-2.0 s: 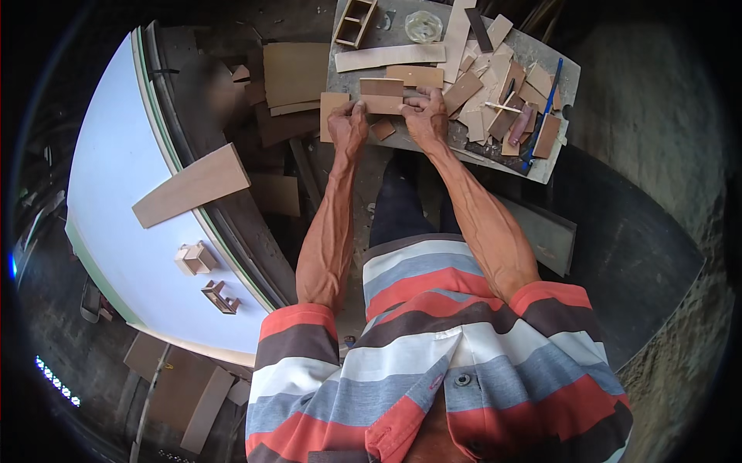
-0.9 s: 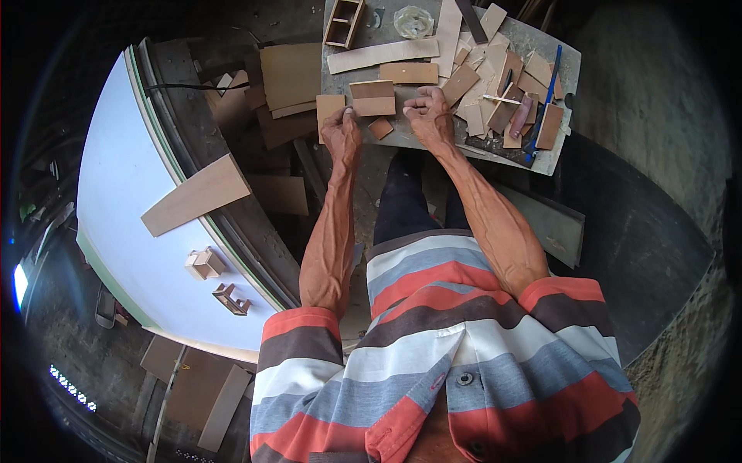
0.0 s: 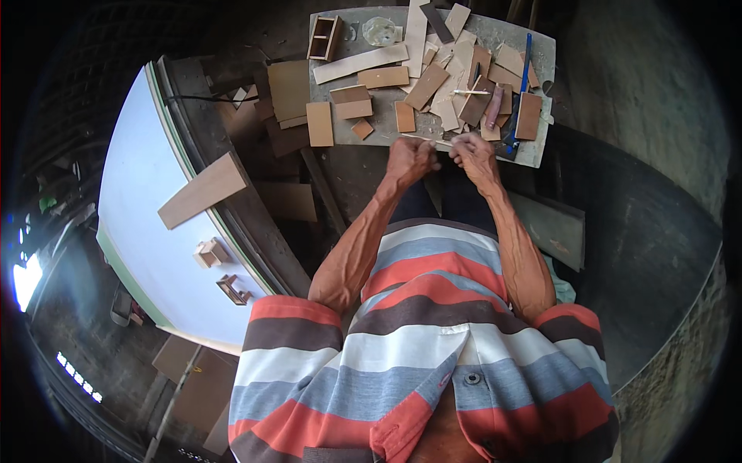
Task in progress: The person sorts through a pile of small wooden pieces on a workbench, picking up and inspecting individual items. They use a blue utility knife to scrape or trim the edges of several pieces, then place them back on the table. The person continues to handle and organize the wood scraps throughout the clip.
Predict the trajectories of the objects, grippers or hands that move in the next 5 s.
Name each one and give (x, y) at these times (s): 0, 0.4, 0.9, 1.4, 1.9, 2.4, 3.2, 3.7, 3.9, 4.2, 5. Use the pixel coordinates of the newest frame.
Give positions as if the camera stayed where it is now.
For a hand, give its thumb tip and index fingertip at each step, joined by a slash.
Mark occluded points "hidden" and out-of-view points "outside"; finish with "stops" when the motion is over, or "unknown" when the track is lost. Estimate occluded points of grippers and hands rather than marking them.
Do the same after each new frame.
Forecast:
left hand: (431, 141)/(432, 153) (477, 137)/(469, 147) (380, 135)/(347, 132) (379, 113)/(327, 113) (382, 108)/(340, 104) (381, 107)/(342, 103) (380, 108)/(342, 104) (378, 106)/(342, 104) (377, 103)/(341, 103) (379, 105)/(341, 104) (369, 133)/(326, 122)
right hand: (455, 142)/(453, 144) (502, 136)/(499, 137) (429, 109)/(434, 109) (385, 94)/(382, 75) (373, 92)/(360, 75) (372, 89)/(364, 77) (374, 89)/(366, 80) (371, 92)/(359, 74) (371, 95)/(357, 74) (372, 91)/(356, 73) (406, 97)/(407, 85)

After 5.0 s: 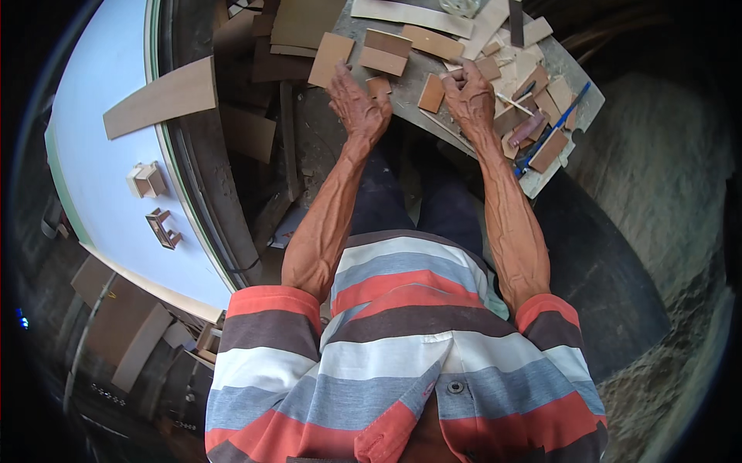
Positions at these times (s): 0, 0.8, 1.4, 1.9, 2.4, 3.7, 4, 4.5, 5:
small pale wooden rectangle: hidden hidden hidden hidden hidden hidden (462, 99) (338, 57) (343, 49)
left hand: (383, 93)/(341, 61) (373, 106)/(338, 83) (392, 63)/(331, 29) (392, 60)/(325, 31) (391, 54)/(325, 29) (471, 114)/(458, 111) (464, 112)/(453, 111) (338, 66)/(329, 60) (344, 59)/(336, 50)
right hand: (446, 76)/(451, 64) (493, 181)/(493, 188) (496, 221)/(494, 217) (497, 218)/(496, 214) (500, 215)/(499, 212) (505, 210)/(502, 205) (504, 209)/(501, 206) (502, 205)/(499, 203) (500, 204)/(497, 202)

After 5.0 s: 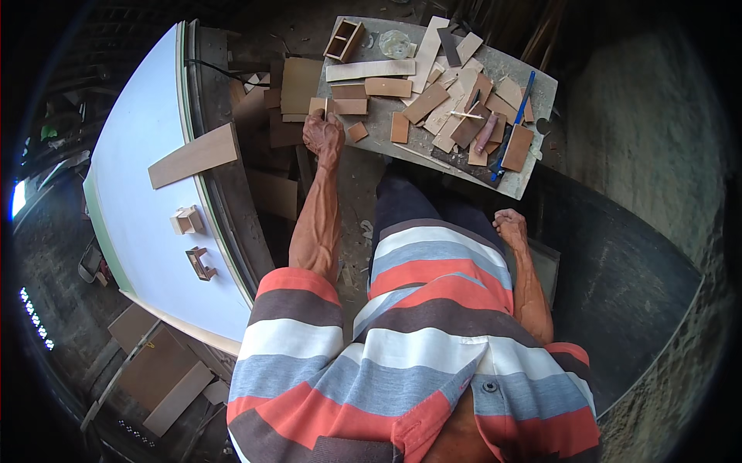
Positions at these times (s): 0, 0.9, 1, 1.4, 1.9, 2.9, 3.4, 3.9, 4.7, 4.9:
small pale wooden rectangle: (328, 109) (351, 121) (397, 133) (460, 174) (459, 174) (447, 167) (455, 163) (467, 158) (456, 149) (456, 155)
left hand: (330, 116)/(324, 111) (353, 125)/(355, 123) (394, 137)/(399, 133) (461, 172)/(461, 173) (464, 167)/(463, 175) (448, 169)/(442, 171) (447, 159)/(453, 172) (464, 166)/(459, 169) (456, 153)/(457, 151) (450, 163)/(450, 161)
right hand: (498, 217)/(495, 217) (496, 202)/(500, 211) (485, 180)/(485, 181) (463, 157)/(462, 165) (465, 160)/(461, 155) (450, 163)/(450, 163) (468, 156)/(456, 149) (475, 152)/(471, 141) (463, 160)/(461, 158) (465, 150)/(464, 153)

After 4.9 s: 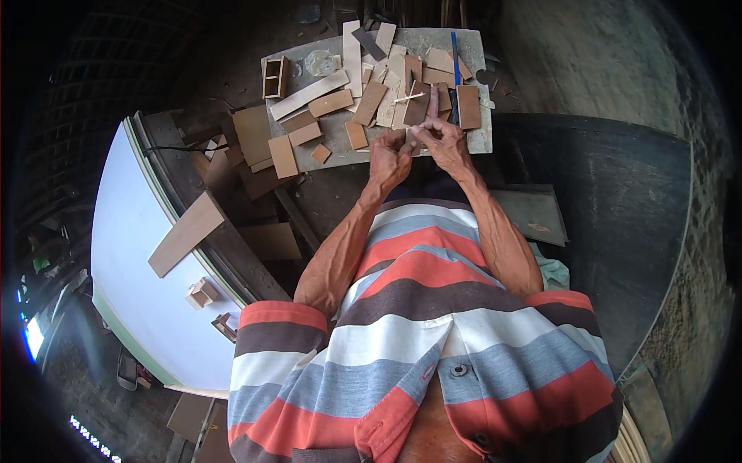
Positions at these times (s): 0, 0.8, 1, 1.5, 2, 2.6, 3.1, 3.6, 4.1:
small pale wooden rectangle: (414, 138) (287, 153) (282, 149) (282, 146) (290, 152) (390, 135) (418, 157) (415, 169) (414, 175)
left hand: (412, 147)/(410, 145) (287, 158)/(284, 153) (285, 153)/(281, 150) (285, 148)/(280, 147) (294, 156)/(290, 153) (393, 136)/(394, 131) (420, 152)/(421, 157) (419, 169)/(416, 173) (413, 174)/(416, 173)
right hand: (419, 129)/(419, 132) (455, 144)/(451, 144) (456, 152)/(451, 153) (453, 152)/(450, 153) (447, 154)/(447, 158) (456, 107)/(456, 110) (463, 81)/(466, 85) (448, 77)/(453, 67) (441, 66)/(443, 68)

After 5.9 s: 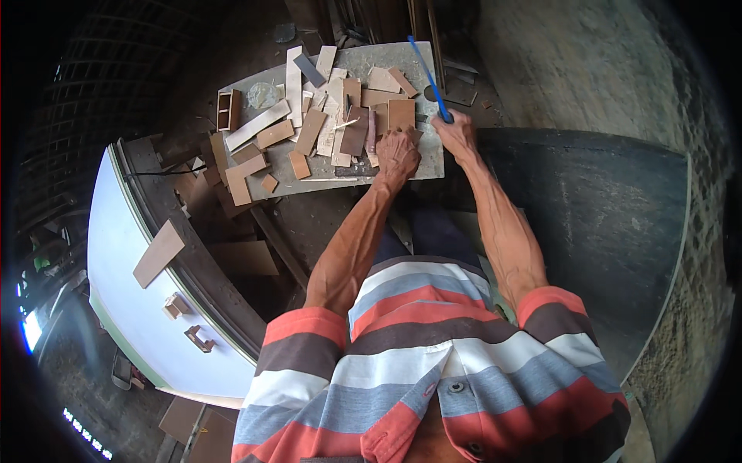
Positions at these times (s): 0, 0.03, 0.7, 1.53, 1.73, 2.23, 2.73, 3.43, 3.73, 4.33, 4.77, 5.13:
small brown wooden rectangle: hidden hidden hidden hidden (256, 185) (241, 177) (242, 174) (263, 163) stops
long blue blade knife: (432, 86) (426, 80) (399, 54) (358, 147) (391, 150) (425, 168) (423, 171) (429, 170) (433, 170) stops
left hand: (410, 147)/(408, 136) (409, 146)/(407, 135) (405, 146)/(401, 137) (307, 183)/(311, 182) (261, 193)/(261, 193) (246, 185)/(243, 183) (248, 182)/(243, 180) (269, 173)/(262, 171) stops
right hand: (436, 120)/(439, 123) (432, 114)/(438, 117) (409, 87)/(419, 85) (376, 185)/(380, 186) (406, 185)/(409, 187) (432, 200)/(433, 199) (430, 203)/(431, 201) (436, 205)/(436, 204) stops

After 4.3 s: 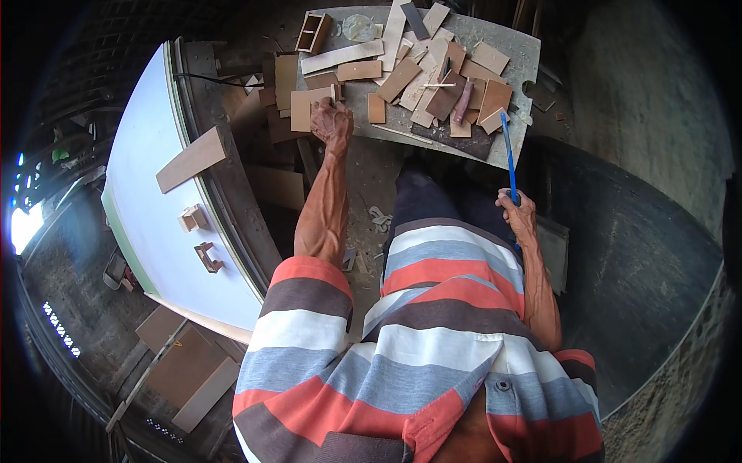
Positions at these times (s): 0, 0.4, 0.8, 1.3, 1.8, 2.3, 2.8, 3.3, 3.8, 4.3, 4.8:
small brown wooden rectangle: (335, 94) (336, 94) (335, 93) (334, 93) (335, 92) (334, 92) (336, 91) (352, 93) (457, 126) (469, 124) (472, 139)
long blue blade knife: (511, 162) (511, 163) (512, 163) (512, 165) (510, 164) (510, 161) (509, 161) (500, 149) (488, 135) (504, 158) (511, 156)
left hand: (339, 105)/(332, 102) (339, 105)/(332, 102) (338, 104)/(333, 101) (338, 105)/(332, 102) (338, 104)/(332, 100) (337, 104)/(331, 101) (337, 103)/(332, 101) (355, 102)/(354, 100) (457, 130)/(454, 138) (470, 130)/(466, 133) (465, 146)/(463, 134)
right hand: (501, 195)/(501, 193) (501, 195)/(500, 194) (502, 196)/(501, 194) (501, 197)/(500, 195) (501, 197)/(500, 194) (500, 195)/(499, 193) (500, 195)/(498, 193) (501, 181)/(497, 182) (499, 173)/(499, 169) (513, 191)/(512, 186) (506, 176)/(503, 171)

